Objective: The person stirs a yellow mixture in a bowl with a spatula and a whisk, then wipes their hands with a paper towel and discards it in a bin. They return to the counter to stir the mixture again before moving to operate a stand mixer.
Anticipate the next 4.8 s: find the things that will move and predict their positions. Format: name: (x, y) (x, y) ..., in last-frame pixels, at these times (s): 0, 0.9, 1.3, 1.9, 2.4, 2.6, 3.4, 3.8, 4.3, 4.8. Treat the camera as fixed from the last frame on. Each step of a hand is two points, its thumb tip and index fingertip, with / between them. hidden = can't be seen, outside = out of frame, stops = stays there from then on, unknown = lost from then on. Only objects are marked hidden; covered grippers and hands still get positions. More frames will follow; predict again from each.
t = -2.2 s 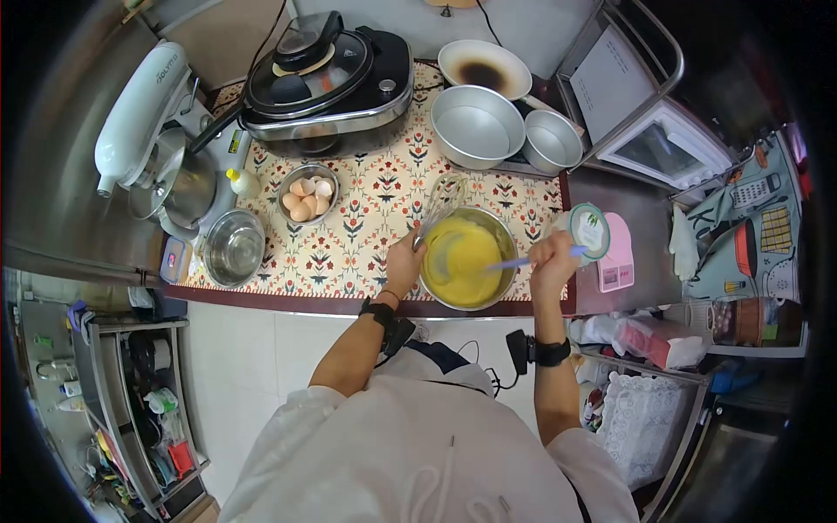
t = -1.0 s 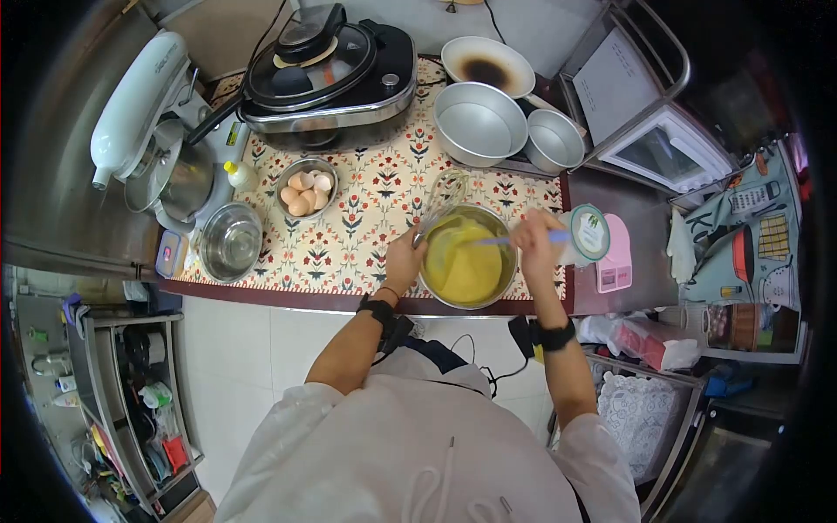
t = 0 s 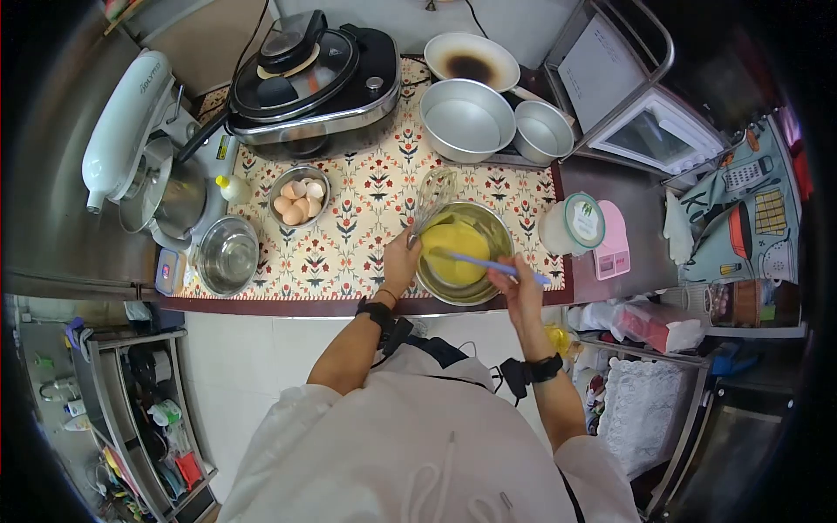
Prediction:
purple silicone spatula: (488, 264) (501, 276) (510, 219) (490, 309) (511, 281) (485, 296) (479, 294) (484, 291) (480, 303) (494, 282)
right hand: (521, 257)/(508, 259) (504, 264)/(505, 272) (530, 206)/(525, 208) (488, 323)/(493, 315) (524, 258)/(518, 277) (487, 288)/(486, 300) (478, 292)/(482, 305) (485, 285)/(488, 301) (485, 295)/(487, 307) (503, 262)/(506, 281)

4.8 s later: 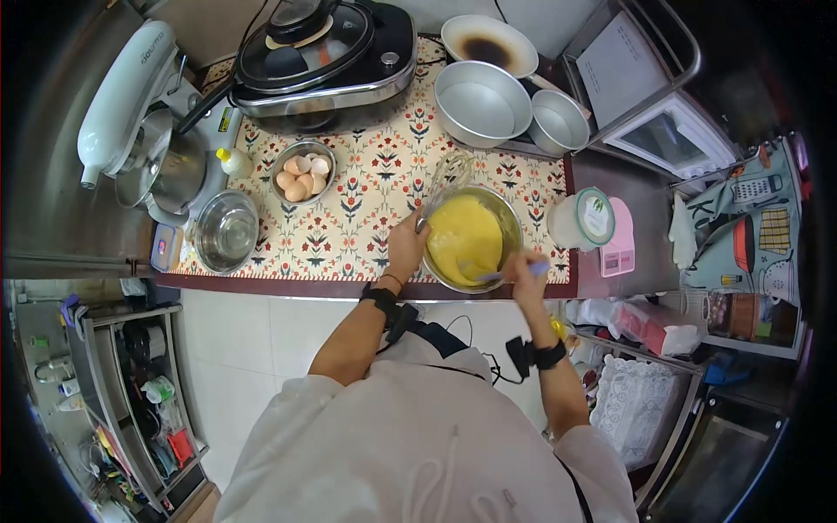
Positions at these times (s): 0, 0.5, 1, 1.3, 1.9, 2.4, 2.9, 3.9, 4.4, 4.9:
purple silicone spatula: (504, 273) (512, 262) (504, 259) (491, 274) (507, 251) (508, 260) (501, 269) (486, 276) (485, 269) (483, 285)
right hand: (514, 253)/(516, 273) (526, 235)/(527, 255) (517, 247)/(515, 266) (499, 255)/(502, 271) (520, 243)/(517, 259) (528, 250)/(522, 271) (509, 265)/(505, 275) (485, 269)/(486, 281) (487, 257)/(489, 273) (482, 270)/(486, 283)

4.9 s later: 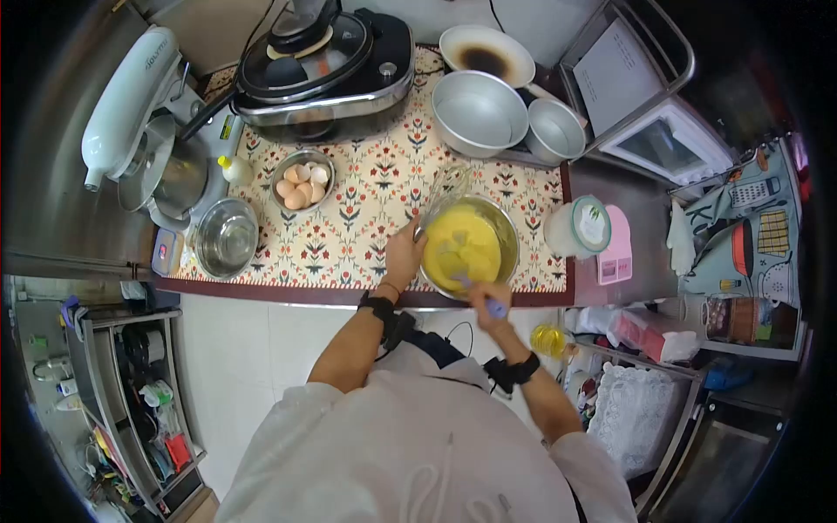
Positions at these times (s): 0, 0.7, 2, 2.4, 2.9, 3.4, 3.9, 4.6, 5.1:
purple silicone spatula: (477, 293) (510, 246) (500, 280) (493, 280) (505, 266) (272, 316) hidden hidden hidden
metal hand whisk: (438, 201) (438, 199) (439, 200) (439, 202) (356, 224) (179, 272) (154, 307) (157, 290) (158, 288)
left hand: (424, 237)/(417, 217) (423, 236)/(418, 216) (428, 236)/(420, 217) (423, 233)/(418, 213) (344, 253)/(337, 238) (172, 298)/(174, 294) (152, 329)/(152, 334) (152, 311)/(153, 314) (153, 310)/(153, 315)
right hand: (478, 278)/(481, 291) (522, 227)/(524, 246) (501, 261)/(508, 277) (499, 270)/(494, 283) (584, 269)/(589, 262) (195, 145)/(201, 142) (197, 98)/(207, 103) (195, 96)/(201, 102) (196, 98)/(206, 112)

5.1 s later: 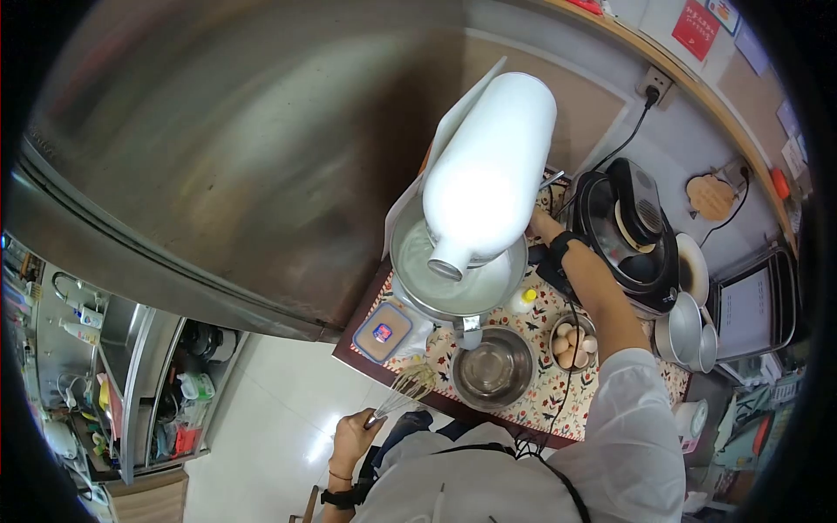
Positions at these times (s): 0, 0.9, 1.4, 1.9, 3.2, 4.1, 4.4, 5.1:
metal hand whisk: (399, 395) (402, 398) (405, 399) (407, 396) (407, 397) (436, 403) (492, 397) (509, 405)
left hand: (384, 419)/(375, 420) (385, 423)/(378, 421) (389, 422)/(382, 420) (389, 420)/(383, 418) (389, 422)/(382, 419) (409, 423)/(405, 416) (463, 412)/(459, 403) (501, 433)/(486, 431)
right hand: (515, 196)/(510, 213) (513, 195)/(506, 211) (513, 193)/(507, 211) (511, 196)/(507, 215) (513, 192)/(506, 206) (546, 197)/(550, 194) (673, 367)/(670, 356) (599, 447)/(597, 441)

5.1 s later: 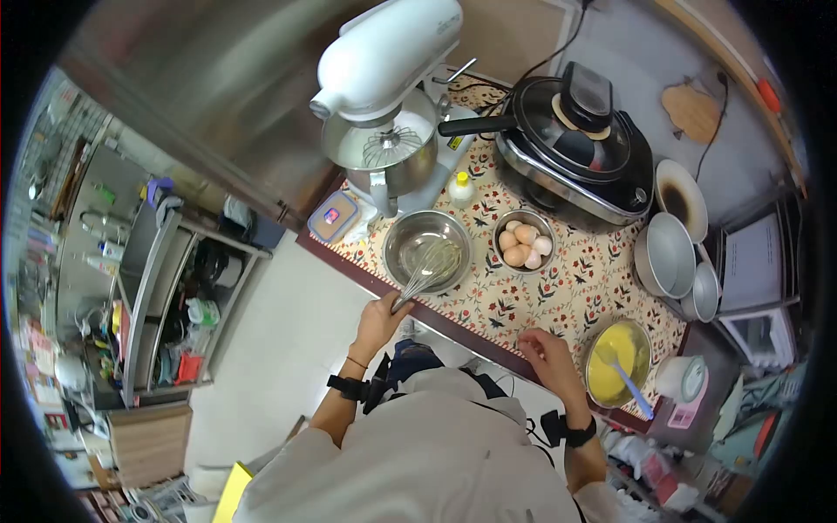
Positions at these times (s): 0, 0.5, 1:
metal hand whisk: (424, 276) (398, 262) (394, 250)
left hand: (412, 305)/(400, 303) (388, 296)/(382, 289) (368, 269)/(368, 256)
right hand: (525, 345)/(526, 338) (408, 345)/(412, 341) (450, 304)/(454, 305)

